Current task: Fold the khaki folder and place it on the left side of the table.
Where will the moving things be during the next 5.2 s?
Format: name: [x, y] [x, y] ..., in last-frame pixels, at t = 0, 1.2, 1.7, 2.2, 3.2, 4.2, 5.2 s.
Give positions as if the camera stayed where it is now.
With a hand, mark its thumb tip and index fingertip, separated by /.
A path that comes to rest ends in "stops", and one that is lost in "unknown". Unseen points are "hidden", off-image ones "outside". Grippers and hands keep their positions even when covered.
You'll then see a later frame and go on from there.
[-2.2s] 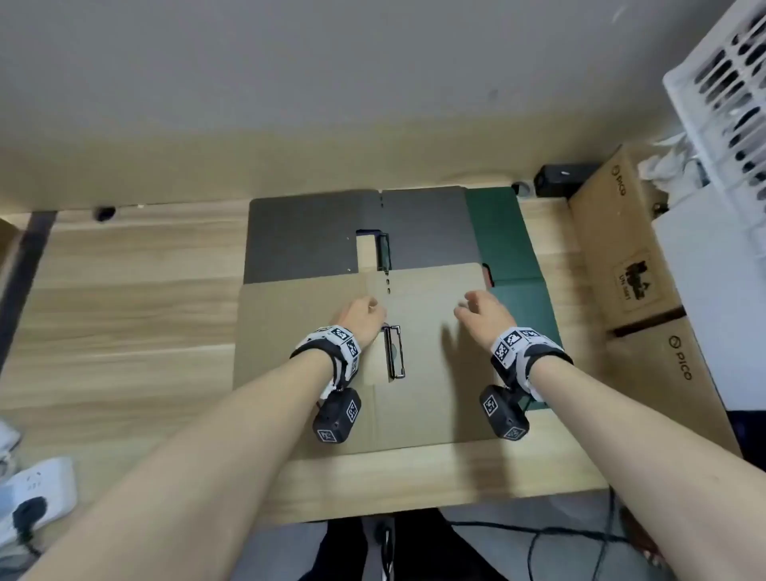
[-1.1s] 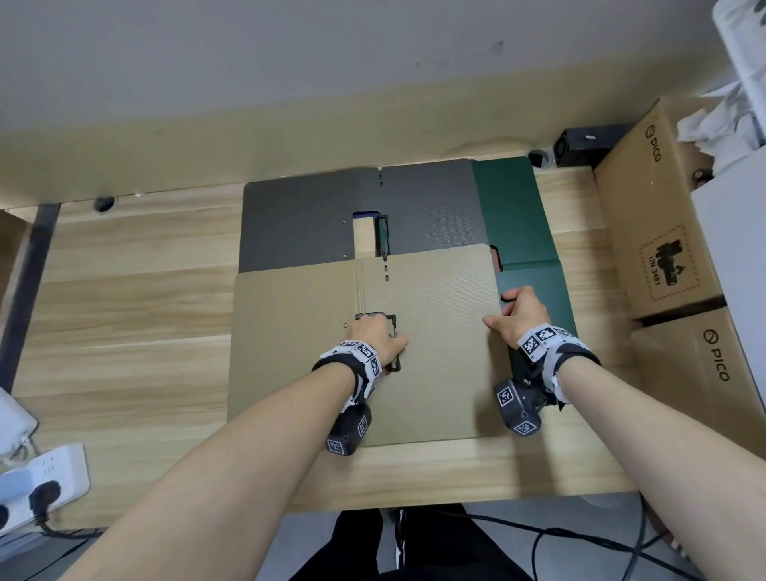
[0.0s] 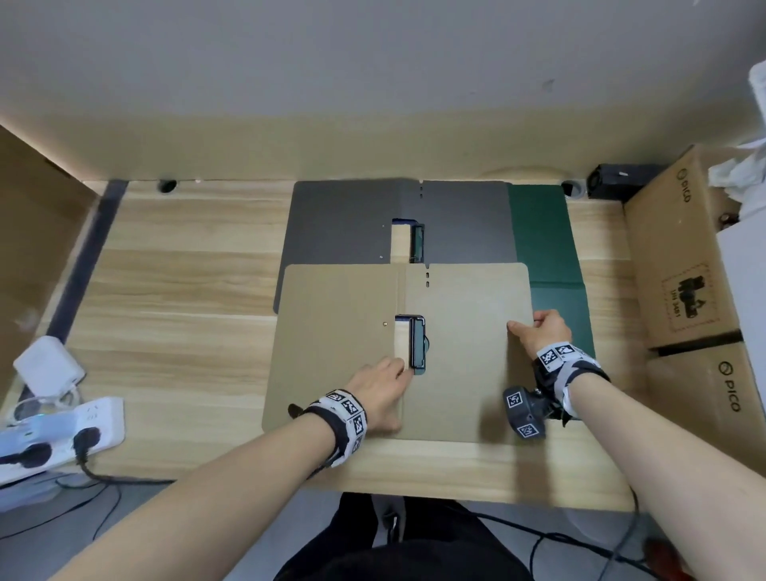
khaki folder: [401, 347] [363, 317] [303, 266] [215, 144] [332, 282] [329, 326] [380, 330]
left hand: [398, 419]/[406, 375] [320, 387]/[353, 334] [243, 314]/[273, 278] [68, 68]/[49, 112] [132, 268]/[145, 262] [204, 342]/[213, 331] [357, 306]/[365, 317]
right hand: [512, 323]/[532, 321] [475, 292]/[491, 291] [437, 269]/[437, 276] [395, 159]/[399, 185] [345, 183]/[359, 167] [327, 263]/[332, 230] [434, 280]/[435, 301]

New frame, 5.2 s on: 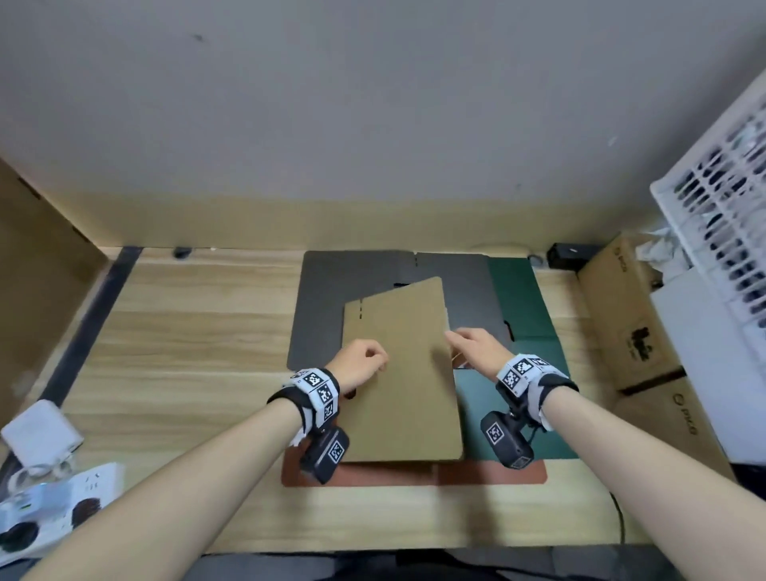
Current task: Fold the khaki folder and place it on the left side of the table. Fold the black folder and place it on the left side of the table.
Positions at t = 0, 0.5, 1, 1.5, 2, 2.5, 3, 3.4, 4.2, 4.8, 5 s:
khaki folder: [402, 377] [400, 390] [356, 371] [232, 374] [222, 376] stops
black folder: [395, 276] [395, 276] [395, 276] [395, 276] [395, 276] [395, 276] [395, 276] [404, 306] [417, 303] stops
left hand: [383, 356]/[390, 366] [354, 411]/[339, 400] [305, 377]/[296, 380] [170, 378]/[166, 380] [167, 372]/[156, 378] [213, 349]/[216, 337] [349, 342]/[355, 336] [418, 309]/[411, 308] [423, 301]/[408, 303] [397, 372]/[415, 329] [400, 359]/[409, 324]
right hand: [447, 332]/[446, 351] [449, 386]/[452, 371] [398, 367]/[407, 357] [270, 359]/[288, 360] [263, 360]/[281, 358] [336, 352]/[341, 355] [470, 338]/[471, 337] [501, 315]/[510, 315] [495, 310]/[509, 317] [513, 305]/[516, 307] [514, 308]/[519, 310]

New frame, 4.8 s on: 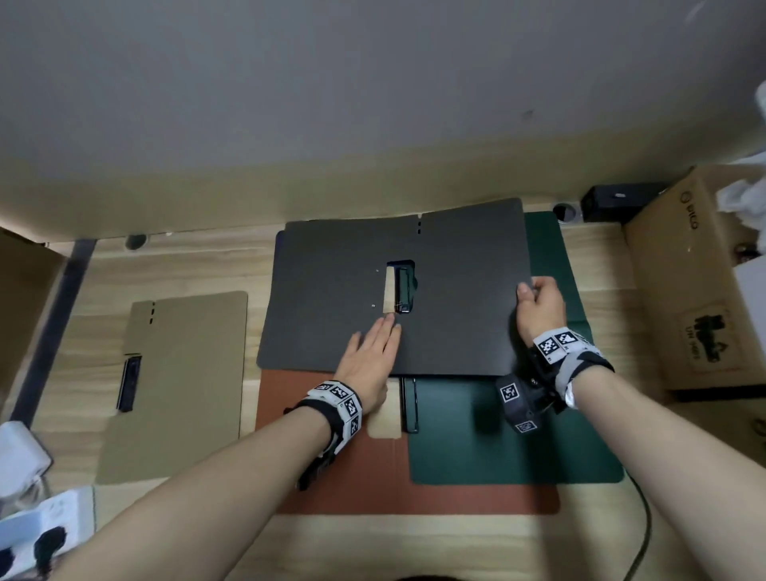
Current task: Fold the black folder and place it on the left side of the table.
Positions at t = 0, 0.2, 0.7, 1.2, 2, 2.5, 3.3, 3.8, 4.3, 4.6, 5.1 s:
black folder: [397, 294] [388, 299] [311, 239] [227, 115] [362, 397] [357, 409] [327, 432] [413, 425] [417, 413] [370, 395] [217, 385]
left hand: [374, 378]/[395, 323] [368, 371]/[380, 324] [213, 260]/[233, 262] outside/[11, 165] [169, 377]/[195, 377] [230, 433]/[231, 427] [247, 417]/[226, 423] [361, 396]/[368, 395] [363, 412]/[355, 406] [316, 384]/[310, 379] [169, 383]/[160, 383]
right hand: [524, 287]/[529, 287] [521, 294]/[530, 294] [495, 205]/[460, 248] [403, 148]/[428, 145] [338, 272]/[358, 283] [330, 314]/[341, 320] [401, 338]/[401, 334] [455, 352]/[464, 364] [468, 383]/[481, 362] [427, 363]/[443, 347] [282, 351]/[296, 338]

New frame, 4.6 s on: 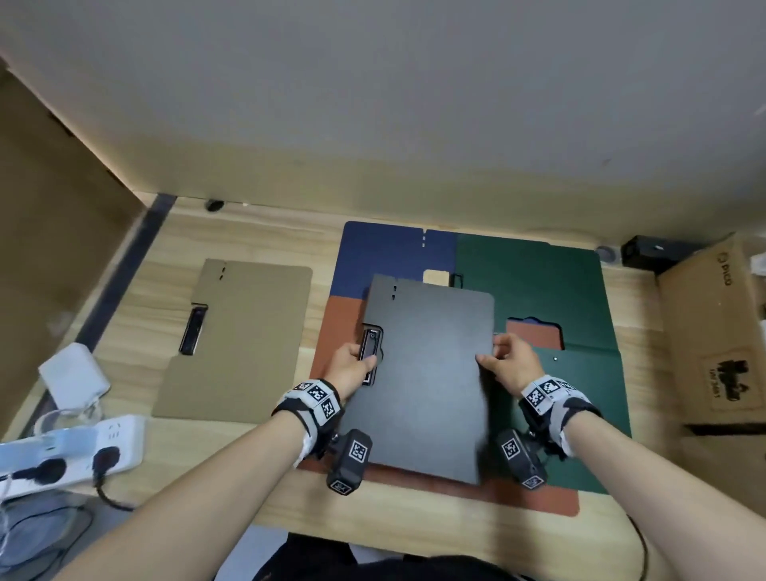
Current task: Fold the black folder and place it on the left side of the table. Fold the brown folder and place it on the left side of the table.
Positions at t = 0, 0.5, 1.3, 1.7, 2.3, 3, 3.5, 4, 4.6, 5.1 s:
black folder: [421, 377] [283, 343] [235, 340] stops
brown folder: [335, 335] [335, 335] [335, 335] [335, 335] [335, 335] [447, 386] [444, 387] [430, 397] [402, 405] [379, 413]
left hand: [375, 359]/[368, 354] [241, 333]/[234, 332] [188, 341]/[185, 319] [214, 306]/[208, 281] [384, 337]/[392, 327] [462, 388]/[435, 391] [452, 385]/[434, 395] [440, 389]/[415, 393] [306, 381]/[299, 368] [315, 389]/[306, 363]
right hand: [475, 359]/[490, 348] [344, 325]/[357, 316] [293, 321]/[304, 313] [342, 318]/[344, 311] [518, 350]/[517, 344] [494, 346]/[508, 344] [490, 352]/[514, 344] [493, 353]/[513, 339] [459, 391]/[457, 369] [443, 439]/[440, 415]

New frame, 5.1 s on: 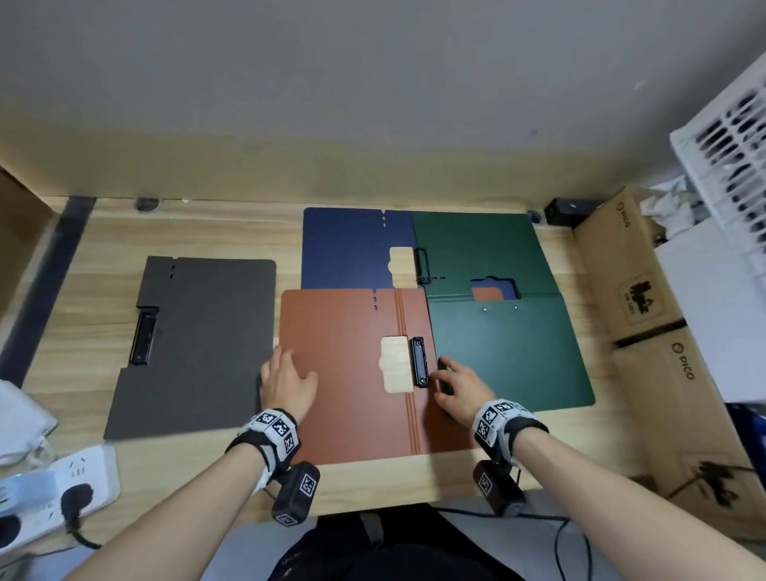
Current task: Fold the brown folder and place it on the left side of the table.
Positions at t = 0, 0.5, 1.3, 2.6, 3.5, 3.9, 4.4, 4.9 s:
brown folder: [389, 374] [381, 370] [337, 363] [368, 361] [313, 313] [224, 339] [214, 341] [210, 342]
left hand: [309, 374]/[293, 352] [288, 368]/[269, 343] [210, 345]/[202, 325] [330, 358]/[313, 343] [244, 302]/[250, 290] [142, 325]/[144, 316] [138, 326]/[131, 320] [137, 330]/[129, 314]
right hand: [439, 393]/[430, 374] [432, 404]/[429, 381] [439, 399]/[439, 368] [436, 364]/[438, 358] [359, 318]/[375, 304] [262, 341]/[284, 328] [246, 339]/[273, 332] [256, 333]/[279, 337]

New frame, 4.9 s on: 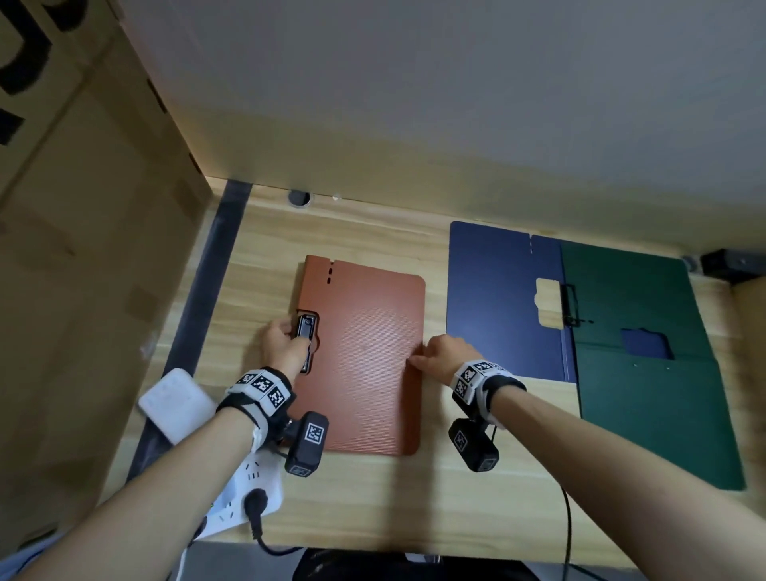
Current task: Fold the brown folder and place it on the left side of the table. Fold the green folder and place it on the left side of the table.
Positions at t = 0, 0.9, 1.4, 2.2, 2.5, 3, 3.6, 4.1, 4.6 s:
green folder: [646, 357] [646, 357] [641, 356] [664, 366] [632, 358] [563, 395] [560, 451] [572, 464] [657, 446]
left hand: [303, 339]/[291, 319] [532, 353]/[534, 345] [586, 310]/[563, 312] [577, 304]/[559, 302] [516, 340]/[495, 299] [495, 441]/[486, 390] [483, 570]/[507, 473] outside/[513, 489] [572, 511]/[569, 449]
right hand: [413, 359]/[432, 366] [625, 357]/[630, 352] [613, 340]/[622, 347] [634, 357]/[650, 359] [610, 377]/[619, 365] [571, 443]/[564, 409] [579, 562]/[566, 472] [599, 579]/[574, 488] [710, 510]/[666, 464]

